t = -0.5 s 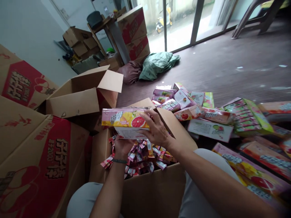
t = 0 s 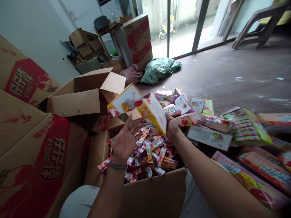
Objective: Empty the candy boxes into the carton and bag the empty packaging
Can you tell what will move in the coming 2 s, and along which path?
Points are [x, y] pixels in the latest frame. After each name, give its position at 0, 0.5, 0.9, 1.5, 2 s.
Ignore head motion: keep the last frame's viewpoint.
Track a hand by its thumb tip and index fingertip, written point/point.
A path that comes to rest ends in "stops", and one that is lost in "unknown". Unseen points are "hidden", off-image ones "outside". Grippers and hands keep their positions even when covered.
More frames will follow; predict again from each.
pink and yellow grapefruit candy box: [140, 110] [154, 105] [167, 101] outside hidden
left hand: [122, 128]/[132, 119] [155, 141]/[156, 132] [155, 149]/[149, 137] [162, 167]/[166, 161] [158, 168]/[166, 167]

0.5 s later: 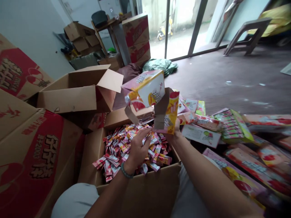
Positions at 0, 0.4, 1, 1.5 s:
pink and yellow grapefruit candy box: [152, 103] [164, 99] [242, 217] hidden
left hand: [152, 137]/[153, 129] [151, 146]/[145, 135] [157, 164]/[161, 157] [153, 165]/[160, 163]

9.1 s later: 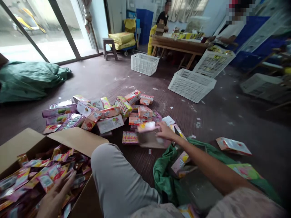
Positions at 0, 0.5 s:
pink and yellow grapefruit candy box: [151, 135] [193, 162]
left hand: [74, 175]/[74, 172] [93, 188]/[87, 181]
right hand: [157, 136]/[155, 127] [179, 137]/[182, 135]

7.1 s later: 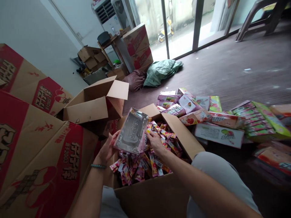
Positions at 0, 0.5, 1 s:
pink and yellow grapefruit candy box: [132, 131] [130, 148] [115, 143]
left hand: [116, 133]/[122, 130] [119, 154]/[125, 151] [104, 152]/[109, 144]

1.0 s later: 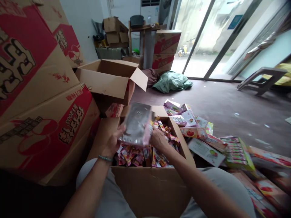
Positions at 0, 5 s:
left hand: [125, 128]/[129, 123] [210, 177]/[202, 165]

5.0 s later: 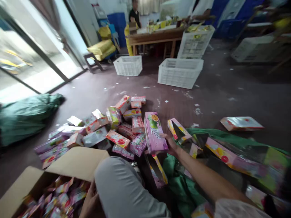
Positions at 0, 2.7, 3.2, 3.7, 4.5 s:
purple passion fruit candy box: [155, 133] outside outside outside hidden
right hand: [158, 135]/[152, 134] outside outside outside outside

